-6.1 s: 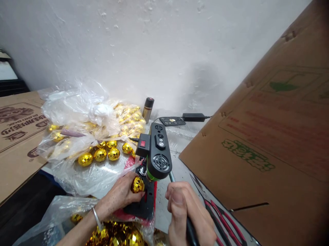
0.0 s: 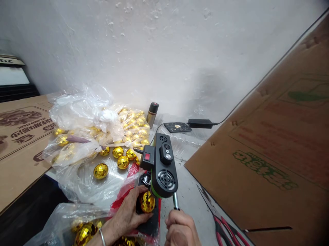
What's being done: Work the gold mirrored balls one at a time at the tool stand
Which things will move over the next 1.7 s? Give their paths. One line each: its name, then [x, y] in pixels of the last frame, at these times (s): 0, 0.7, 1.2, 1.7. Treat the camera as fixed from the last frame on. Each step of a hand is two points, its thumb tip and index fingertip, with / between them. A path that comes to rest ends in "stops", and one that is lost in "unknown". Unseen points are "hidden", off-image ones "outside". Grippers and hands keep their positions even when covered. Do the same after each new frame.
drill press lever with black grip: hidden hidden [179, 240] [185, 245]

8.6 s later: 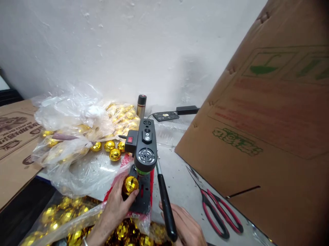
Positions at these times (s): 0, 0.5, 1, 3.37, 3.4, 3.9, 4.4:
gold mirrored ball: [131, 185] [136, 183] [142, 187] hidden hidden hidden hidden
gold mirrored ball: [115, 155] [115, 155] [115, 155] [119, 171] [122, 174] [134, 187] [125, 186]
drill press lever with black grip: [166, 204] [166, 204] [163, 194] [166, 191] [166, 191] [166, 197] [167, 198]
left hand: [134, 187]/[130, 174] [139, 190]/[139, 176] [144, 194]/[142, 180] [124, 168]/[125, 165] [125, 171]/[127, 169] [139, 195]/[137, 177] [129, 186]/[130, 177]
right hand: [170, 216]/[159, 208] [174, 210]/[166, 193] [154, 206]/[151, 209] [165, 173]/[152, 197] [165, 173]/[152, 197] [163, 181]/[151, 204] [162, 183]/[152, 202]

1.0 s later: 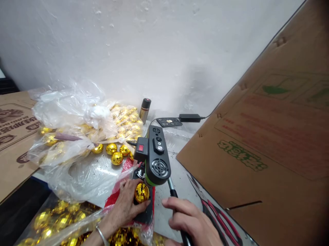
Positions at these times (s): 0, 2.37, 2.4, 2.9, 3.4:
gold mirrored ball: [117, 159] [121, 176] [124, 180] [136, 193] [126, 193]
drill press lever with black grip: [178, 210] [185, 210] [186, 211] [184, 216] [185, 217]
left hand: [144, 200]/[142, 186] [127, 173]/[126, 169] [128, 176]/[128, 173] [139, 201]/[138, 182] [130, 193]/[130, 182]
right hand: [171, 225]/[164, 225] [185, 190]/[168, 214] [185, 190]/[168, 214] [180, 197]/[167, 222] [177, 198]/[168, 220]

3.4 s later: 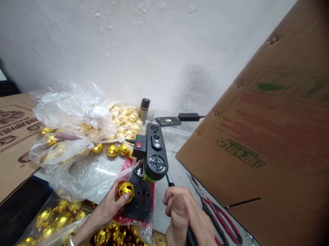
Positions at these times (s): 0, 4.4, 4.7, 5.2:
gold mirrored ball: [113, 150] [111, 154] [125, 185] [140, 191]
left hand: [130, 191]/[130, 181] [120, 153]/[118, 149] [131, 177]/[131, 175] [143, 196]/[141, 179]

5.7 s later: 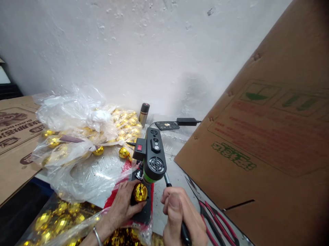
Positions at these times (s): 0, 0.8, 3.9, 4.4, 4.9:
gold mirrored ball: [98, 150] [98, 150] [101, 145] [128, 182] [136, 194]
drill press lever with black grip: [177, 212] [167, 206] hidden [181, 207] [179, 213]
left hand: [141, 200]/[140, 184] [141, 203]/[142, 186] [108, 146]/[104, 146] [130, 176]/[131, 173] [139, 200]/[138, 183]
right hand: [171, 194]/[162, 213] [167, 208]/[154, 224] unknown

